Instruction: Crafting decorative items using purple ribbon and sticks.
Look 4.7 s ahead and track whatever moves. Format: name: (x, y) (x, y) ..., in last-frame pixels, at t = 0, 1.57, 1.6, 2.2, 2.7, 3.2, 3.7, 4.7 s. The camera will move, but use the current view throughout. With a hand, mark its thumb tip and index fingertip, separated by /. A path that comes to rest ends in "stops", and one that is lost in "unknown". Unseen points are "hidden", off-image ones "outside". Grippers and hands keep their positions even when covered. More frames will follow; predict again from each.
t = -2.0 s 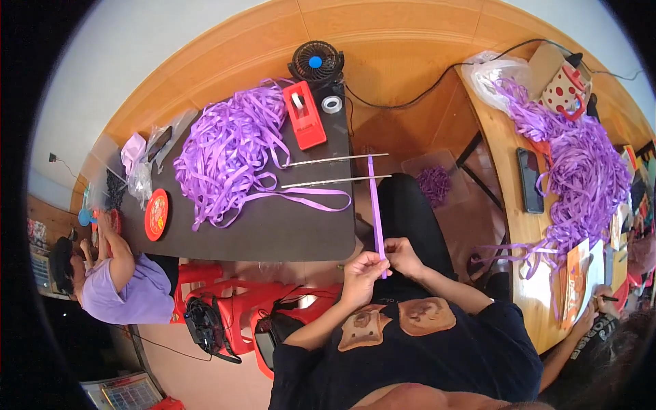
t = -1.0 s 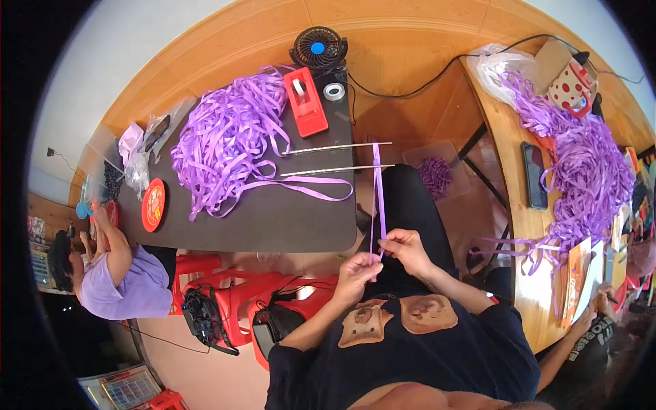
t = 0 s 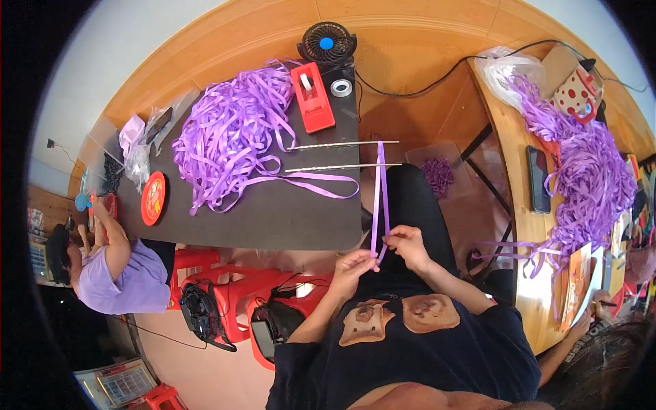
purple ribbon loop: (382, 207) (384, 207) (385, 206) (389, 206) (388, 203) (392, 205) (429, 210) (427, 236)
left hand: (372, 262)/(374, 257) (385, 213)/(387, 208) (386, 211)/(387, 205) (382, 174)/(382, 172) (380, 171)/(379, 171) (384, 159)/(382, 156) (425, 220)/(422, 215) (423, 235)/(424, 229)
right hand: (385, 238)/(387, 240) (392, 274)/(399, 270) (393, 273)/(400, 270) (406, 268)/(411, 267) (404, 266)/(407, 264) (401, 263)/(405, 262) (449, 216)/(446, 202) (432, 230)/(431, 236)

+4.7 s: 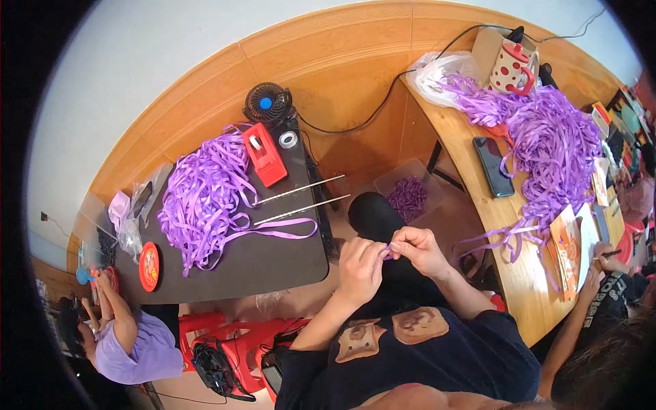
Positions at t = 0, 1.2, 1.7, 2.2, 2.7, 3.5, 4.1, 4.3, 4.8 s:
purple ribbon loop: (390, 252) (379, 263) (362, 224) (339, 195) (350, 214) (348, 239) stops
left hand: (384, 252)/(383, 247) (378, 268)/(383, 264) (365, 214)/(367, 208) (345, 208)/(345, 200) (355, 229)/(358, 226) (353, 282)/(354, 276) (355, 280)/(356, 275) (361, 283)/(354, 271) (360, 265)/(358, 261)
right hand: (394, 246)/(394, 252) (393, 242)/(387, 233) (369, 184)/(361, 177) (336, 179)/(327, 175) (343, 219)/(341, 217) (372, 271)/(364, 279) (369, 295)/(368, 297) (369, 297)/(369, 298) (372, 300)/(376, 298)

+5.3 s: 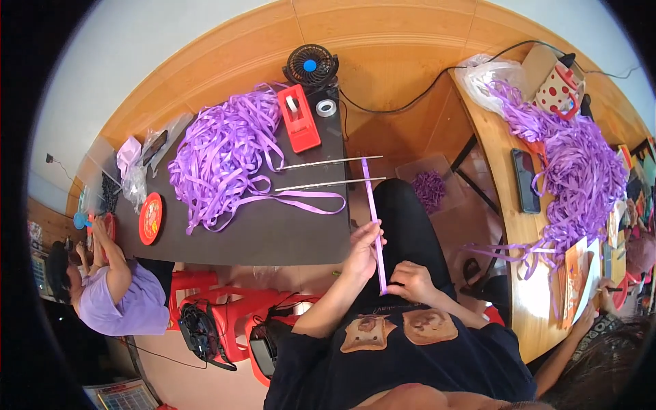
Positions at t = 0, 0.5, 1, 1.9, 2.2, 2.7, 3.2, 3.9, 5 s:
purple ribbon loop: (375, 225) (373, 222) (373, 216) (370, 176) (365, 151) (366, 167) (369, 195) (371, 204) (371, 202)
left hand: (375, 229)/(378, 222) (370, 232)/(375, 228) (373, 234)/(377, 231) (380, 232)/(386, 228) (380, 205)/(382, 197) (367, 173)/(358, 160) (371, 205)/(377, 203) (374, 233)/(382, 236) (377, 251)/(382, 257)
right hand: (386, 293)/(396, 283) (392, 280)/(399, 276) (382, 215)/(374, 205) (374, 153)/(369, 152) (362, 132)/(361, 135) (365, 162)/(366, 163) (381, 226)/(377, 225) (376, 226)/(375, 229) (384, 246)/(377, 232)

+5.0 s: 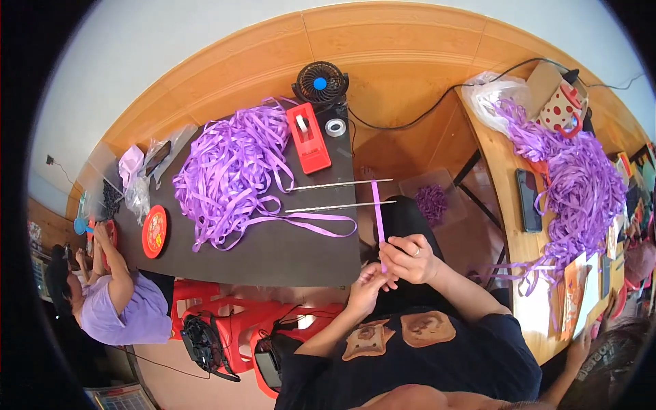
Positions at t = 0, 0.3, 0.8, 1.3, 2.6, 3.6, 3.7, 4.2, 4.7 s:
purple ribbon loop: (379, 223) (376, 201) (376, 189) (377, 199) (374, 195) (379, 199) (379, 200) hidden hidden
piece of clear tape: hidden hidden hidden hidden hidden hidden hidden (308, 146) (321, 159)
left hand: (385, 271)/(389, 276) (387, 249)/(388, 242) (376, 201)/(365, 189) (376, 198)/(380, 194) (352, 199)/(378, 206) (356, 199)/(386, 202) (356, 198)/(386, 202) (362, 199)/(382, 195) (356, 200)/(377, 196)
right hand: (393, 267)/(386, 255) (390, 217)/(382, 205) (370, 172)/(371, 174) (383, 195)/(378, 197) (377, 209)/(378, 215) (317, 138)/(321, 146) (314, 140)/(319, 147) (313, 147)/(315, 155) (323, 161)/(326, 164)

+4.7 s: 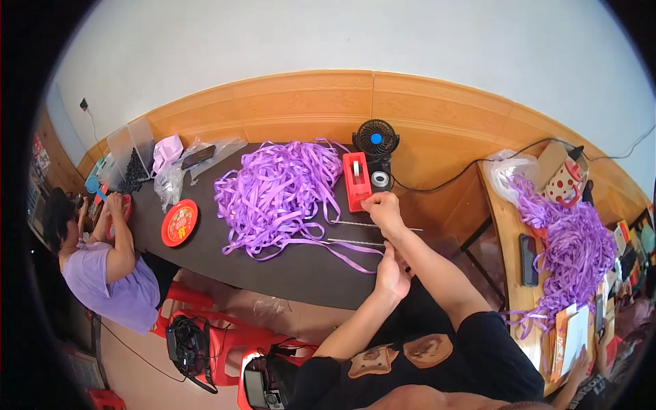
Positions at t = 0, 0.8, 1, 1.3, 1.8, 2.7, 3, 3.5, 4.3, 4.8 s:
piece of clear tape: (362, 202) (402, 237) (401, 238) hidden hidden hidden hidden hidden hidden hidden
left hand: (389, 241)/(407, 241) (384, 241)/(400, 246) (386, 240)/(399, 244) (390, 239)/(401, 242) (391, 240)/(398, 240) (392, 240)/(401, 243) (396, 240)/(403, 245) (398, 247)/(403, 253) (402, 244)/(406, 247) (404, 242)/(408, 250)
right hand: (364, 204)/(365, 207) (407, 242)/(407, 245) (405, 242)/(405, 245) (403, 242)/(402, 243) (404, 240)/(406, 241) (409, 243)/(406, 243) (403, 243)/(397, 240) (399, 246)/(393, 244) (408, 232)/(403, 231) (404, 240)/(404, 240)

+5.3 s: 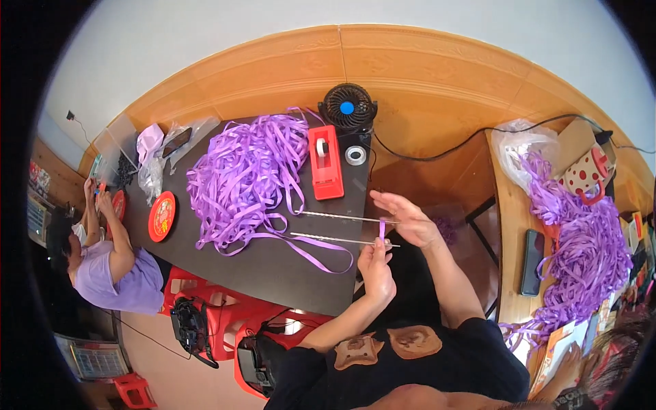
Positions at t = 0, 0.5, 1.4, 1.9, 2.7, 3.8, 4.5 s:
purple ribbon loop: (382, 231) (379, 236) (408, 241) hidden hidden hidden hidden
purple ribbon loop: (309, 247) (309, 247) (309, 247) (331, 264) (446, 293) (410, 304) (415, 274)
left hand: (376, 240)/(386, 246) (406, 275)/(410, 280) (376, 335)/(379, 336) (390, 301)/(391, 294) (397, 298)/(403, 267) (408, 291)/(416, 293) (397, 257)/(405, 255)
right hand: (399, 232)/(382, 199) (394, 231)/(382, 226) (412, 222)/(408, 224) (403, 294)/(391, 271) (460, 286)/(446, 286) (416, 279)/(415, 276) (418, 229)/(417, 219)

